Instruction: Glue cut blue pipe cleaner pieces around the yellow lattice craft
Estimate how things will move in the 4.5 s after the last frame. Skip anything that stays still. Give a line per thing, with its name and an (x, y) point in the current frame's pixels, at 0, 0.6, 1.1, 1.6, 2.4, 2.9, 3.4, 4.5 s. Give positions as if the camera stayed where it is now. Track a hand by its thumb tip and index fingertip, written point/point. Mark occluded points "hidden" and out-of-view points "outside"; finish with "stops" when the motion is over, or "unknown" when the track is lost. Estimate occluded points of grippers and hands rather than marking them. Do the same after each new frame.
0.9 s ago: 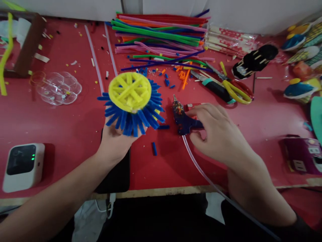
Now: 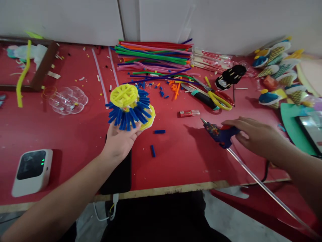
yellow lattice craft with blue pipe cleaner fringe: (129, 106) (138, 110) (151, 126) (151, 133) (154, 136) (143, 120) (142, 118) (147, 128)
blue hot glue gun: (221, 134) (229, 136) stops
scissors with yellow and red handles: (215, 95) (215, 95) (215, 95) (215, 95) (215, 95) (215, 95) hidden (207, 161)
left hand: (143, 124)/(127, 107) (144, 128)/(135, 122) (140, 140)/(135, 131) (135, 130)/(140, 129) (152, 159)/(139, 104) (127, 130)/(131, 109) (134, 131)/(131, 123) (142, 155)/(145, 117)
right hand: (238, 131)/(221, 126) (237, 121)/(223, 113) (170, 138)/(170, 126) (169, 140)/(172, 140) (172, 138)/(172, 138) (220, 104)/(217, 102) unknown

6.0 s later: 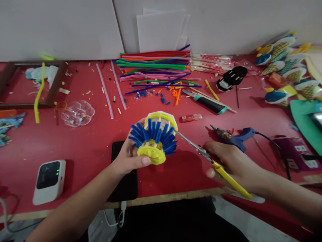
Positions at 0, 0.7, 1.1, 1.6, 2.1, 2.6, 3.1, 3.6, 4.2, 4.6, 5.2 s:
yellow lattice craft with blue pipe cleaner fringe: (154, 138) (155, 138) (163, 130) (155, 138) (156, 138) (157, 137) (156, 139) (158, 140) stops
scissors with yellow and red handles: (214, 162) (210, 161) (213, 149) (208, 162) (209, 162) (209, 159) (209, 161) stops
left hand: (149, 161)/(146, 125) (146, 161)/(150, 126) (117, 134)/(151, 131) (146, 156)/(148, 135) (151, 160)/(151, 134) (152, 157)/(150, 132) (148, 156)/(148, 130) (153, 158)/(151, 122) (153, 158)/(151, 124) (154, 159)/(151, 124) (154, 159)/(152, 126)
right hand: (203, 172)/(214, 164) (203, 173)/(215, 167) (212, 156)/(219, 166) (203, 173)/(215, 170) (202, 174)/(216, 169) (196, 166)/(213, 166) (201, 172)/(213, 168) (200, 173)/(212, 169) (201, 173)/(213, 169) (202, 174)/(213, 169) (200, 172)/(212, 169)

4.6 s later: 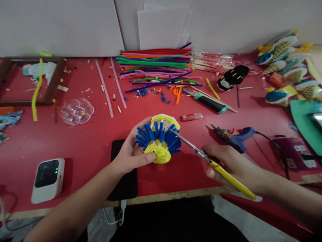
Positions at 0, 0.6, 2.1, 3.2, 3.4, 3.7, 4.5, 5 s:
left hand: (154, 158)/(152, 122) (154, 158)/(152, 125) (145, 154)/(150, 120) (147, 154)/(151, 121) stops

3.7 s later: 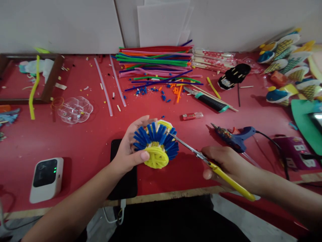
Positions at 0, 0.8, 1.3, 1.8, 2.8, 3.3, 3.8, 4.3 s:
scissors with yellow and red handles: (209, 163) (210, 163) (210, 163) (212, 159) (209, 163) (211, 159) (212, 155) (210, 160)
left hand: (148, 156)/(150, 120) (149, 156)/(150, 120) (148, 156)/(150, 120) (153, 162)/(142, 122) (155, 161)/(142, 121) (158, 161)/(140, 118) (152, 154)/(137, 119) (152, 155)/(139, 118)
right hand: (203, 176)/(213, 169) (205, 179)/(213, 170) (204, 177)/(214, 169) (209, 172)/(215, 164) (204, 178)/(213, 169) (205, 174)/(216, 166) (209, 169)/(215, 163) (207, 172)/(213, 165)

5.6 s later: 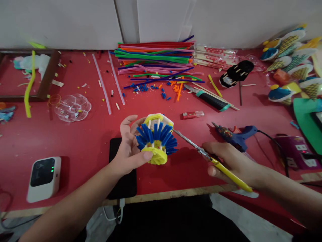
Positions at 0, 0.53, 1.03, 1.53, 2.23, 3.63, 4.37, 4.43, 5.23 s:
yellow lattice craft with blue pipe cleaner fringe: (156, 138) (156, 142) (158, 144) (159, 145) (159, 141) (158, 138) (159, 138) stops
left hand: (153, 155)/(138, 120) (152, 158)/(140, 119) (154, 159)/(142, 121) (155, 162)/(143, 121) (155, 155)/(142, 120) (151, 157)/(138, 120) (154, 158)/(139, 120) (154, 158)/(139, 120) (156, 156)/(142, 121)
right hand: (208, 173)/(214, 164) (208, 179)/(213, 166) (209, 181)/(213, 168) (206, 180)/(213, 168) (199, 169)/(209, 164) (207, 175)/(213, 164) (206, 175)/(213, 165) stops

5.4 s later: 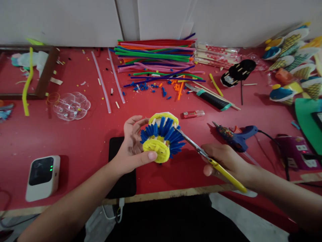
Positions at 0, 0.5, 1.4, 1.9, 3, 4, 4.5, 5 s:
yellow lattice craft with blue pipe cleaner fringe: (162, 138) (159, 138) (159, 141) (160, 141) (133, 117) (131, 117) stops
scissors with yellow and red handles: (210, 159) (210, 156) (209, 161) (209, 159) (193, 153) (200, 151) stops
left hand: (156, 157)/(142, 119) (155, 157)/(140, 119) (156, 158)/(145, 120) (157, 160)/(143, 119) (112, 116)/(121, 115) (109, 116)/(121, 115) (111, 116)/(119, 115) (109, 115)/(122, 114)
right hand: (204, 173)/(212, 165) (211, 174)/(212, 163) (207, 177)/(212, 164) (201, 170)/(211, 163) (216, 155)/(201, 151) (154, 156)/(154, 149) (163, 158)/(163, 162) (159, 163)/(161, 166)

